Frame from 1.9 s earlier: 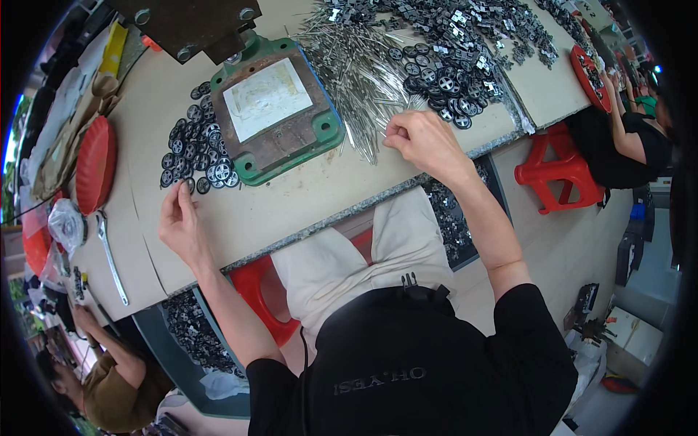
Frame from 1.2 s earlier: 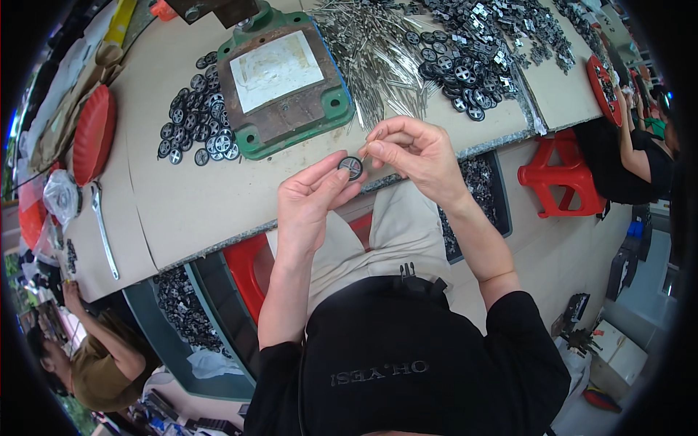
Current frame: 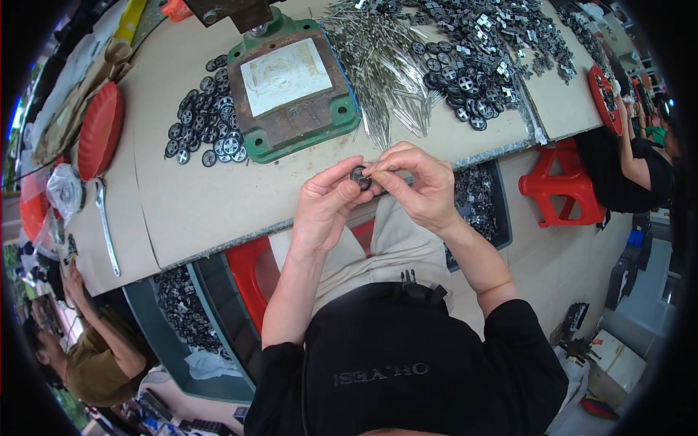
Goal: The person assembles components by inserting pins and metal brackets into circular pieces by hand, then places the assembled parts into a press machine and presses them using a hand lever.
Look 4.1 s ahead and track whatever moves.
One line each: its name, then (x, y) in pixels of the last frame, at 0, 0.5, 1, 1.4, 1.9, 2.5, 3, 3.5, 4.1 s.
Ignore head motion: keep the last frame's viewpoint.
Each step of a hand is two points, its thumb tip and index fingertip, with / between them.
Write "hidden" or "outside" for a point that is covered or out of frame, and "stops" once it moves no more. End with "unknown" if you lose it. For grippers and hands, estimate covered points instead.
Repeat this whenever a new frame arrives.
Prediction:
black and silver wheel: (361, 178) (361, 168) (364, 168) (363, 168) (368, 166) stops
small metal bracket: hidden hidden hidden (437, 53) (406, 126) (401, 129) (400, 130) (408, 138) (387, 152)
left hand: (353, 183)/(359, 159) (349, 170)/(357, 150) (351, 168)/(361, 149) (350, 169)/(360, 149) (358, 168)/(364, 150) (361, 167)/(364, 151) (361, 169)/(362, 152) (368, 176)/(362, 157) (368, 174)/(365, 153)
right hand: (380, 175)/(380, 169) (383, 167)/(375, 151) (453, 45)/(465, 47) (456, 53)/(452, 59) (431, 121)/(419, 124) (427, 132)/(420, 132) (407, 144)/(410, 119) (410, 153)/(418, 129) (391, 166)/(397, 148)

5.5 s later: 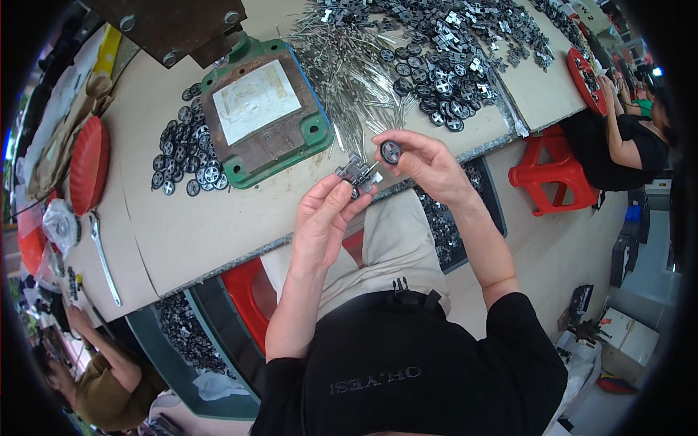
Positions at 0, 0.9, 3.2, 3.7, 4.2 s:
black and silver wheel: (353, 192) (342, 180) (261, 89) (247, 106) hidden
small metal bracket: (358, 173) (359, 175) (246, 83) (231, 97) hidden
black and silver wheel: (390, 153) (378, 163) (253, 73) (237, 90) hidden
left hand: (341, 186)/(354, 171) (352, 192)/(351, 172) (245, 97)/(233, 89) (222, 120)/(214, 111) (141, 291)/(122, 283)
right hand: (394, 155)/(375, 137) (381, 171)/(370, 153) unknown

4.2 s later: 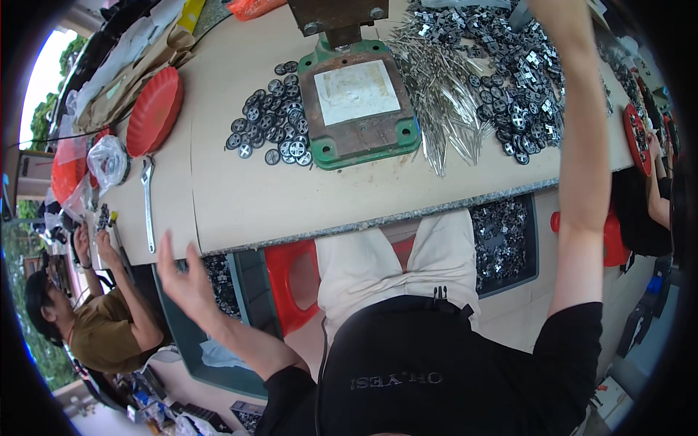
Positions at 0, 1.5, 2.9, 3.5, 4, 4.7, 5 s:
black and silver wheel: hidden (395, 179) (402, 174) (408, 180) (408, 182) stops
thin metal pin: hidden (405, 170) hidden (420, 173) (425, 176) stops
small metal bracket: hidden hidden hidden (456, 150) (444, 157) stops
left hand: (186, 247)/(168, 235) (389, 179)/(395, 163) (393, 176)/(403, 159) (403, 181)/(408, 163) (409, 188)/(409, 168) (405, 189)/(402, 170) (413, 193)/(410, 173)
right hand: outside (416, 165)/(410, 161) (485, 67)/(488, 59) (464, 148)/(455, 138) (452, 159)/(444, 146) (449, 167)/(448, 144) (446, 171)/(446, 148)

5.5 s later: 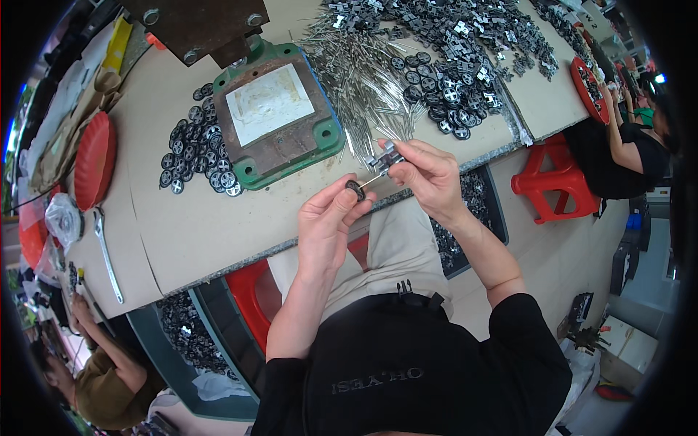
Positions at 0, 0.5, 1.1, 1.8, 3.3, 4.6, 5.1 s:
black and silver wheel: (356, 191) (347, 184) (356, 185) (346, 183) hidden (270, 96) (270, 98)
small metal bracket: (384, 159) (379, 151) (368, 167) (358, 171) (362, 194) (254, 91) (255, 91)
black and silver wheel: hidden hidden hidden (412, 94) (384, 187) (263, 80) (264, 82)
left hand: (352, 194)/(353, 176) (345, 189)/(340, 171) (355, 192)/(351, 174) (342, 186)/(348, 170) (367, 204)/(359, 173) (263, 98)/(251, 90) (259, 96)/(247, 88)
right hand: (391, 165)/(385, 136) (388, 160)/(380, 135) (382, 177)/(371, 158) (419, 98)/(411, 77) (385, 196)/(382, 179) unknown

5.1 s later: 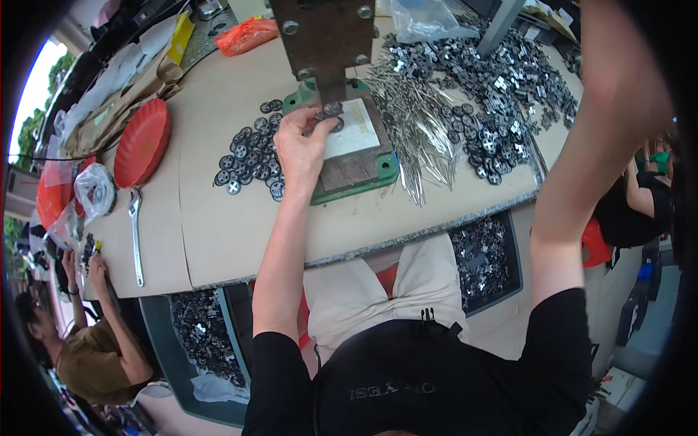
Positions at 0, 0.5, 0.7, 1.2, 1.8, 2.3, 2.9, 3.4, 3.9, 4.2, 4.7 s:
black and silver wheel: hidden hidden hidden (269, 192) (376, 201) (381, 204) (380, 202) (384, 201) (385, 204) (393, 201) (396, 206)
thin metal pin: hidden hidden hidden hidden (431, 163) (390, 195) hidden hidden hidden (405, 193) (410, 199)
small metal bracket: hidden hidden hidden hidden hidden hidden hidden hidden (450, 81) (443, 155) (431, 182)
left hand: (327, 121)/(315, 111) (188, 301)/(167, 291) (223, 258)/(205, 243) (284, 191)/(277, 183) (371, 199)/(376, 185) (378, 202)/(382, 186) (376, 204)/(381, 185) (375, 201)/(384, 183) (377, 204)/(386, 186) (388, 202)/(392, 184) (398, 210)/(396, 191)

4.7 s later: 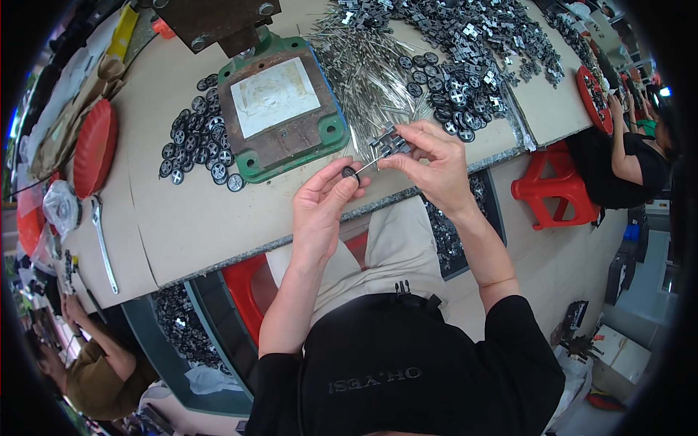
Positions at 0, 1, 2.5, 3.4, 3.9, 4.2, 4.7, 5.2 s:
small metal bracket: (389, 144) (396, 144) (365, 162) (354, 159) (355, 160) (354, 161) (360, 164) (360, 163)
black and silver wheel: hidden hidden hidden (377, 141) (374, 144) (376, 148) (383, 155) (380, 152)
right hand: (388, 162)/(393, 130) (400, 156)/(391, 144) (378, 171)/(373, 149) (386, 151)/(380, 135) (385, 154)/(381, 138) (388, 158)/(388, 139) (395, 162)/(384, 141) (383, 158)/(376, 154)

